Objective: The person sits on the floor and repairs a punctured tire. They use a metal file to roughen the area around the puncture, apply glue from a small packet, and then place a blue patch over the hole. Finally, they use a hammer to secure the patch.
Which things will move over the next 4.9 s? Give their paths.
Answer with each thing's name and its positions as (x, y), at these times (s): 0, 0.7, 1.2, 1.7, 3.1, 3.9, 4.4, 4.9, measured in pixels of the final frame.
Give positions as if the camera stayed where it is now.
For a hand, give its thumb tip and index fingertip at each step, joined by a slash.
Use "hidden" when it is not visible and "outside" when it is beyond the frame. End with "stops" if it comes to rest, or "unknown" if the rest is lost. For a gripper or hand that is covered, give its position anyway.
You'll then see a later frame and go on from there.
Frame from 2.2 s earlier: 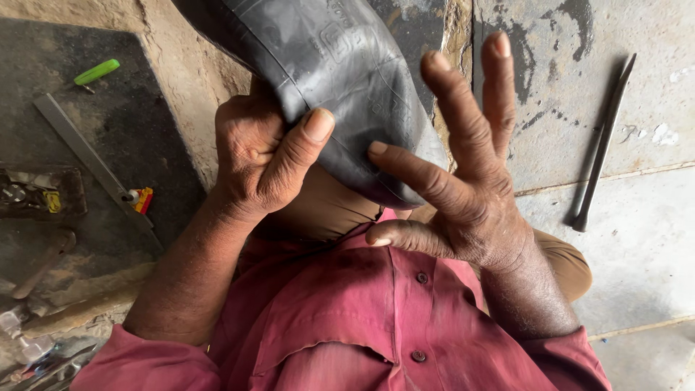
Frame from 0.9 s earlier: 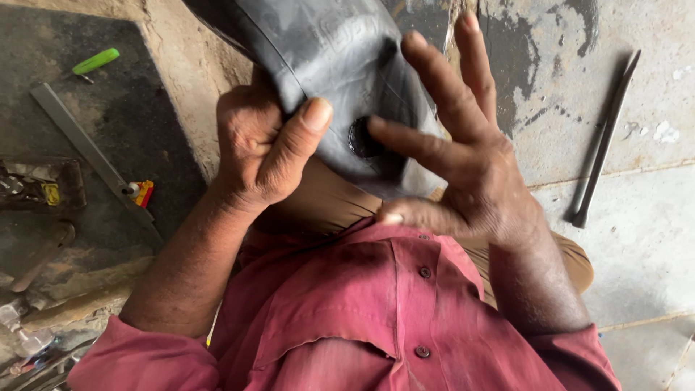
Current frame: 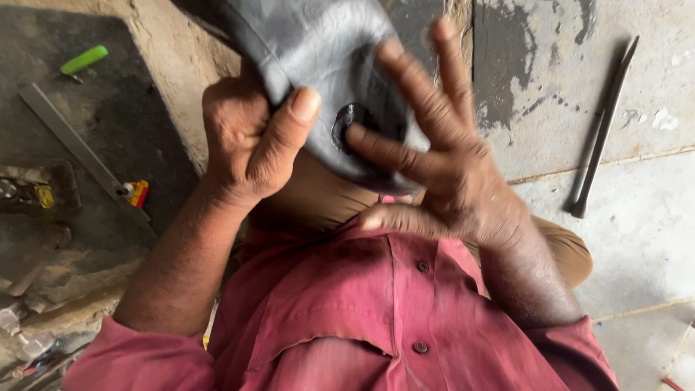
black rubber inner tube: (324, 71) (321, 72) (322, 76) (311, 62) (308, 69) (333, 70) (329, 53) (329, 53)
left hand: (309, 98)/(289, 134) (308, 100)/(289, 138) (304, 97)/(288, 131) (289, 93)/(299, 133) (283, 98)/(291, 130) (262, 109)/(277, 115) outside (53, 176)/(31, 182)
right hand: (363, 230)/(360, 140) (363, 199)/(363, 111) (359, 224)/(351, 134) (347, 237)/(330, 152) (346, 201)/(347, 120) (513, 92)/(513, 86) (485, 111)/(490, 121) (488, 112)/(486, 116)

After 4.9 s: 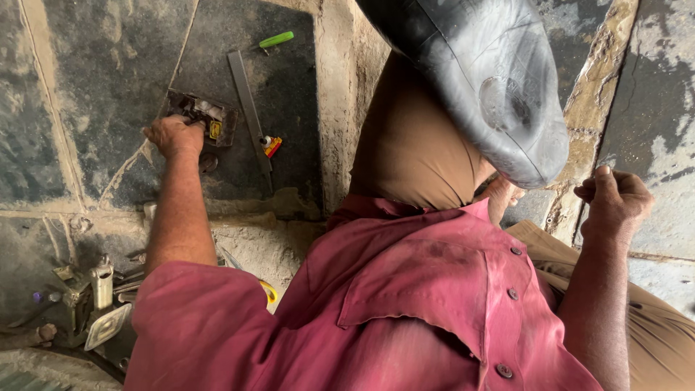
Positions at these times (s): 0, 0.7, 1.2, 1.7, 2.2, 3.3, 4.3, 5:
left hand: (204, 124)/(189, 124) (191, 111)/(190, 109) (160, 105)/(160, 106) unknown
right hand: (602, 168)/(599, 172) (600, 172)/(597, 176) (594, 175)/(591, 177) (622, 187)/(623, 188) outside (510, 246)/(522, 213) outside outside

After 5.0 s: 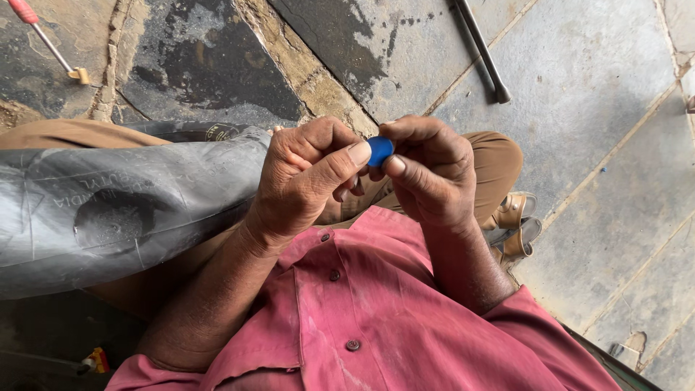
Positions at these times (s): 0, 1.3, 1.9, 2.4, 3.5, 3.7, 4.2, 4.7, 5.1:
black rubber inner tube: (114, 212) (114, 212) (114, 212) (114, 212) (114, 212) (114, 212) (114, 212) (114, 212) (83, 214)
small round rubber patch: (378, 151) (374, 153) (358, 143) (361, 141) (361, 134) (362, 134) (375, 147) (228, 197) (206, 266)
blue patch backing film: (378, 151) (378, 148) (367, 138) (370, 138) (292, 124) stops
left hand: (359, 151)/(362, 161) (356, 151)/(363, 155) (350, 142)/(354, 152) (355, 140)/(352, 149) (343, 133)/(346, 143) (343, 133)/(347, 142) (353, 147)/(364, 165) (180, 304)/(183, 307) (166, 278)/(143, 312)
right hand: (395, 164)/(392, 130) (381, 161)/(385, 139) (370, 154)/(376, 147) (376, 152)/(369, 143) (383, 134)/(388, 133) (375, 137)/(381, 138) (383, 134)/(393, 135) (253, 195)/(251, 192) (216, 258)/(214, 248)

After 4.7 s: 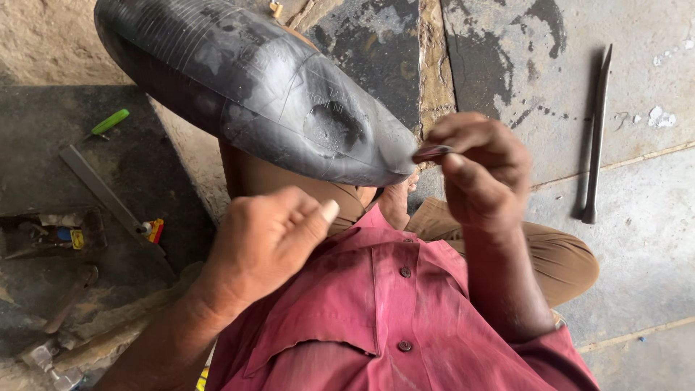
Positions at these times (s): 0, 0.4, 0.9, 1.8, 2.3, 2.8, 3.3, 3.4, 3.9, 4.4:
black rubber inner tube: (255, 92) (269, 99) (270, 112) (266, 114) (268, 116) (266, 116) (262, 115) stops
small round rubber patch: (430, 153) (373, 195) (383, 158) (354, 117) (352, 124) (328, 154) (324, 151) (324, 150) (320, 145) (309, 145)
left hand: (337, 212)/(322, 216) (337, 185)/(296, 200) (333, 178)/(308, 179) (324, 182)/(296, 142) (310, 177)/(297, 133) stops
right hand: (453, 163)/(454, 160) (390, 194)/(387, 185) (404, 165)/(405, 162) (375, 115)/(375, 112) (370, 121)/(365, 111) (346, 157)/(350, 151) (341, 156)/(346, 150) (341, 155)/(345, 149) (338, 144)/(345, 142) (321, 143)/(329, 134)

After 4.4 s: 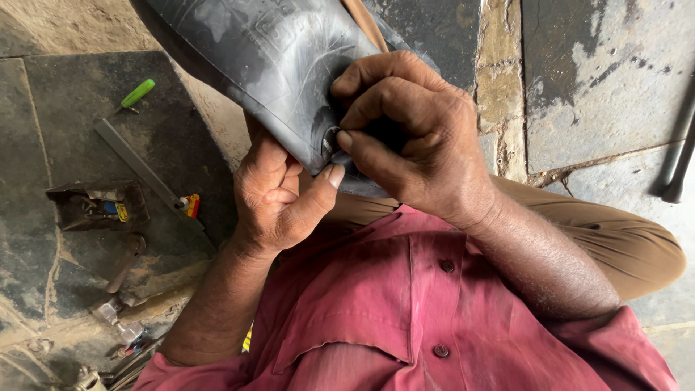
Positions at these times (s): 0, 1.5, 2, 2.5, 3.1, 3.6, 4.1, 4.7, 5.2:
black rubber inner tube: (288, 71) (491, 73) (501, 70) (512, 76) (552, 86) (551, 33) outside (551, 38) (551, 43)
small round rubber patch: (331, 141) hidden (480, 70) (494, 68) (514, 64) (503, 58) (513, 50) (524, 42) (525, 51)
metal hammering rod with round head: (126, 264) (126, 264) (126, 264) (141, 247) (123, 240) (598, 137) (624, 121) (673, 127) outside
left hand: (334, 174)/(313, 120) (473, 75)/(448, 102) (131, 140)/(149, 149) (144, 247)/(131, 251) (127, 216)/(132, 221) (630, 144)/(621, 113) (689, 65)/(666, 32) outside outside
right hand: (346, 138)/(356, 130) (557, 114)/(546, 106) (538, 104)/(539, 91) (566, 109)/(575, 95) (612, 117)/(605, 94) (607, 129)/(667, 67) (600, 110)/(613, 86) (642, 100)/(672, 71) outside

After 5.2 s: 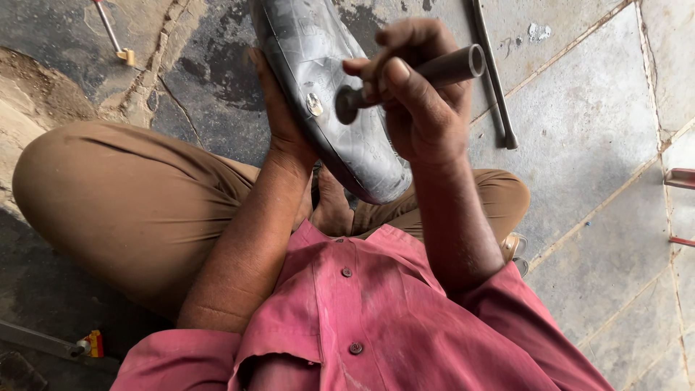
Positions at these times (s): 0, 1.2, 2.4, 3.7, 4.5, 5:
black rubber inner tube: (326, 92) (332, 67) (332, 68) (325, 62) (332, 71) (331, 80)
small round rubber patch: (313, 104) hidden (338, 117) stops
metal hammering rod with round head: (410, 83) (388, 101) (389, 99) (379, 86) (387, 110) (386, 89)
left hand: (247, 53)/(320, 24) (249, 54)/(326, 30) (265, 63)/(336, 58) (264, 60)/(328, 65) (257, 59)/(330, 37) (263, 61)/(336, 41)
right hand: (397, 64)/(386, 35) (371, 83)/(364, 68) (374, 87)/(368, 75) (366, 75)/(357, 64) (370, 91)/(362, 78) (370, 68)/(366, 56)

